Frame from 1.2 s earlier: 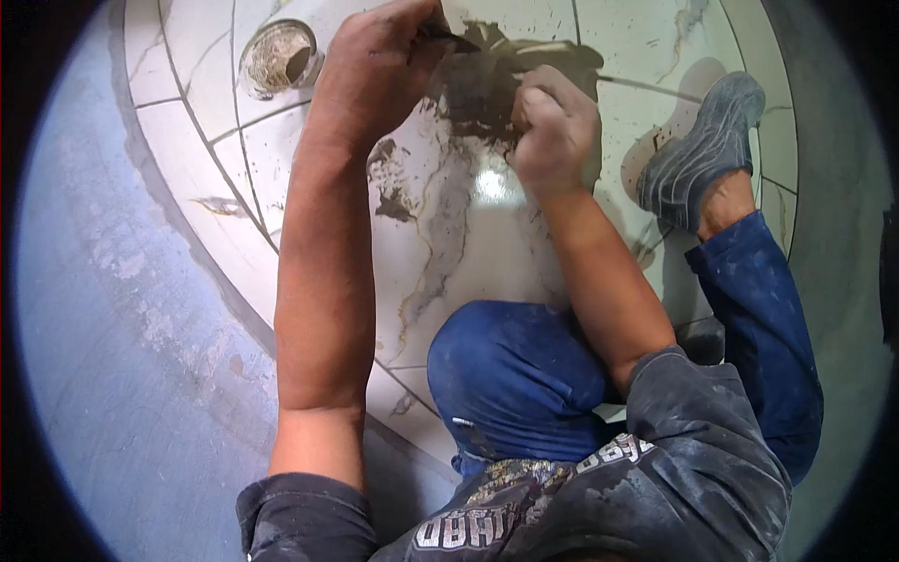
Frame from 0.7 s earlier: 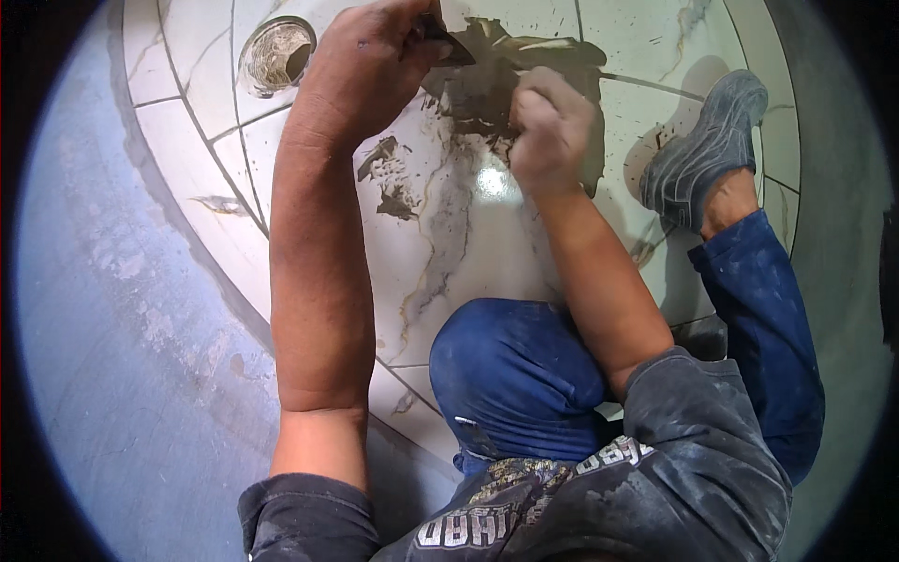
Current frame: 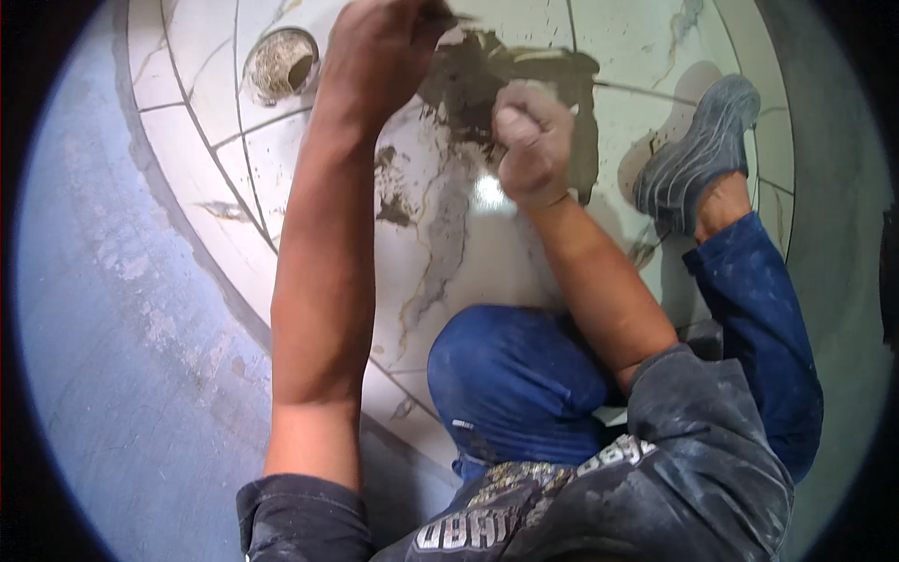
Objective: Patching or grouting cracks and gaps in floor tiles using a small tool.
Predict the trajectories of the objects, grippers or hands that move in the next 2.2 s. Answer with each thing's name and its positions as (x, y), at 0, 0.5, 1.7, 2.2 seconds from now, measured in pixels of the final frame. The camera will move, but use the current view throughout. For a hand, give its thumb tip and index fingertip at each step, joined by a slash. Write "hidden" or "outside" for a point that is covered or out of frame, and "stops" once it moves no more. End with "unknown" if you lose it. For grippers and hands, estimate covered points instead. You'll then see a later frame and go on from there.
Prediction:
dark metal putty knife: (447, 18) (438, 43) (433, 46) (429, 53)
small white grout spreader: (565, 108) (523, 77) (558, 91) (558, 95)
left hand: (454, 9)/(439, 18) (441, 46)/(435, 36) (421, 42)/(415, 36) (422, 41)/(417, 36)
right hand: (510, 107)/(507, 127) (539, 90)/(535, 111) (493, 100)/(497, 120) (499, 102)/(505, 124)

